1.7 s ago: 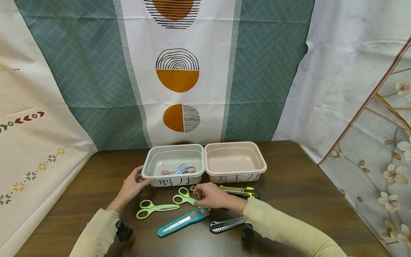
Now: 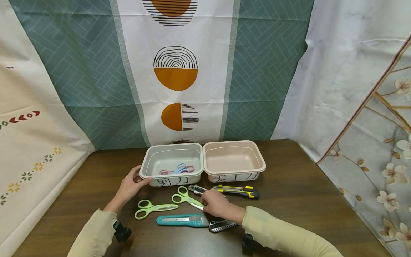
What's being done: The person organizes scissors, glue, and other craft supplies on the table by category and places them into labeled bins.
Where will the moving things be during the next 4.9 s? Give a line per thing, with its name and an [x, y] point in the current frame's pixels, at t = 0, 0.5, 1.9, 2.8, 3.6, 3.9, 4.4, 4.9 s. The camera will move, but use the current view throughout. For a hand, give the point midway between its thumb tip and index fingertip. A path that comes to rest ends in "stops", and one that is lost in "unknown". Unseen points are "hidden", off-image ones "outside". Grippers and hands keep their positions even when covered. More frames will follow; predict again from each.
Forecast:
light green scissors: [188, 199] [187, 199] [186, 197] [182, 179] [174, 162] [173, 161] stops
right hand: [201, 211] [201, 209] [201, 206] [199, 187] [189, 170] [188, 170] [188, 169] [185, 168]

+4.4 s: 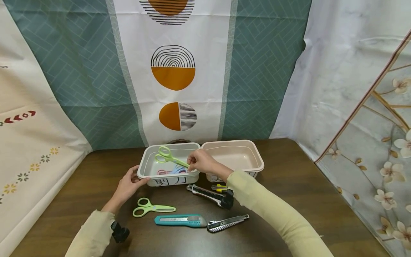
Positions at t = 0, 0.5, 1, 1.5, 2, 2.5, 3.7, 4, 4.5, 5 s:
light green scissors: [172, 159] [170, 158] [172, 163] [172, 167] [174, 171] stops
right hand: [186, 169] [183, 168] [185, 170] [186, 170] [185, 170] [181, 166] [172, 180] [168, 191] [169, 200] [168, 201]

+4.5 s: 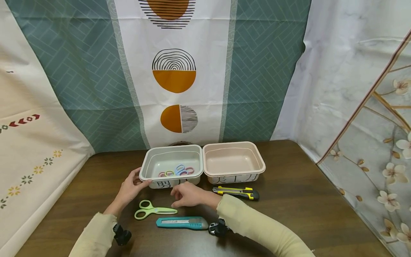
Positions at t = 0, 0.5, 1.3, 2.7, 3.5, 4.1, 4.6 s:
light green scissors: [154, 210] [154, 210] [154, 210] [160, 207] [170, 202] [171, 184] [173, 175]
right hand: [170, 202] [169, 203] [169, 209] [177, 207] [187, 200] [189, 184] [190, 175]

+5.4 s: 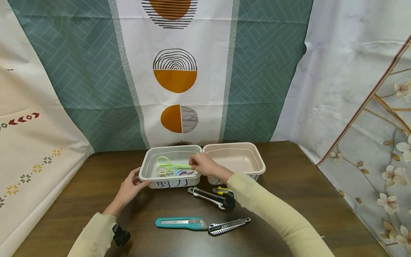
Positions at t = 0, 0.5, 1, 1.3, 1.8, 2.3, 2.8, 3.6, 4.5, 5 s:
right hand: [188, 167] [188, 164] [187, 164] [187, 165] [187, 165] [185, 164] [185, 164] [199, 171] [214, 194] [216, 202]

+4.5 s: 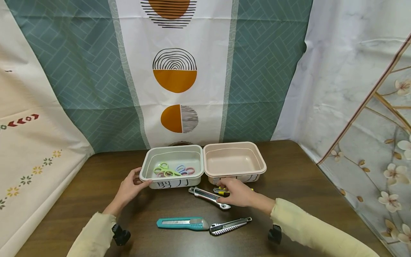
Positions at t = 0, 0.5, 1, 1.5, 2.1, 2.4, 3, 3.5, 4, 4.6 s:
black and white utility knife: [209, 197] [209, 197] [209, 197] [209, 199] [208, 201] [209, 201] [215, 193] [228, 171] [237, 160] [237, 159]
right hand: [215, 194] [217, 201] [218, 203] [220, 203] [219, 203] [219, 203] [227, 195] [240, 173] [248, 161] [246, 159]

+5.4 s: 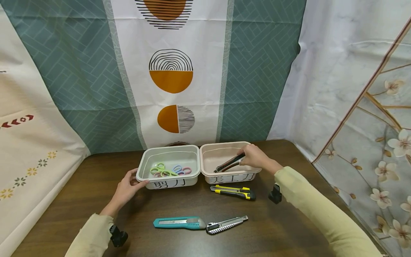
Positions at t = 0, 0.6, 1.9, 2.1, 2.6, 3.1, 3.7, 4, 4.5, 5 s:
right hand: [236, 161] [238, 160] [232, 160] [230, 161] [233, 173] [237, 188] [242, 192] [244, 193] stops

